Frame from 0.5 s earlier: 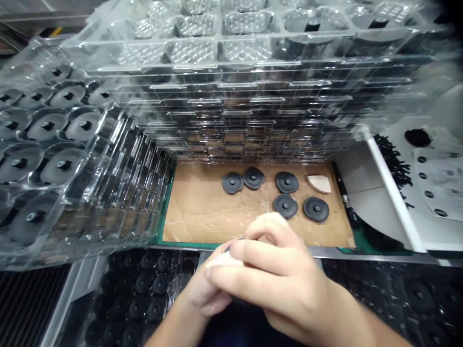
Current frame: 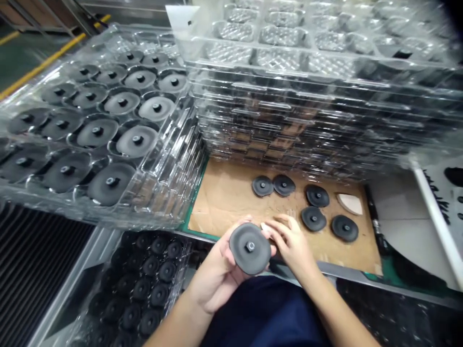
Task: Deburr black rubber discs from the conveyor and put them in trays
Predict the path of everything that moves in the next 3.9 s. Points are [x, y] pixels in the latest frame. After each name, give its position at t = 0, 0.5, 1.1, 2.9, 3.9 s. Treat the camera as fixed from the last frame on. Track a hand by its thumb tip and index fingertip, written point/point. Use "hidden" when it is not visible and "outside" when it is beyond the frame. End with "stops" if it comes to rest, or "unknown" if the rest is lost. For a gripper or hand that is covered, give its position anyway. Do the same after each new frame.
black rubber disc: [250, 248] [253, 249] [300, 258] hidden [280, 261]
small beige sanding pad: [266, 230] [260, 239] [323, 279] [323, 259] [284, 278]
left hand: [238, 253]/[251, 222] [246, 252]/[251, 220] [308, 270]/[294, 230] unknown
right hand: [269, 230]/[263, 226] [279, 242]/[268, 222] [335, 285]/[316, 283] [353, 264]/[323, 268] [300, 281]/[278, 270]

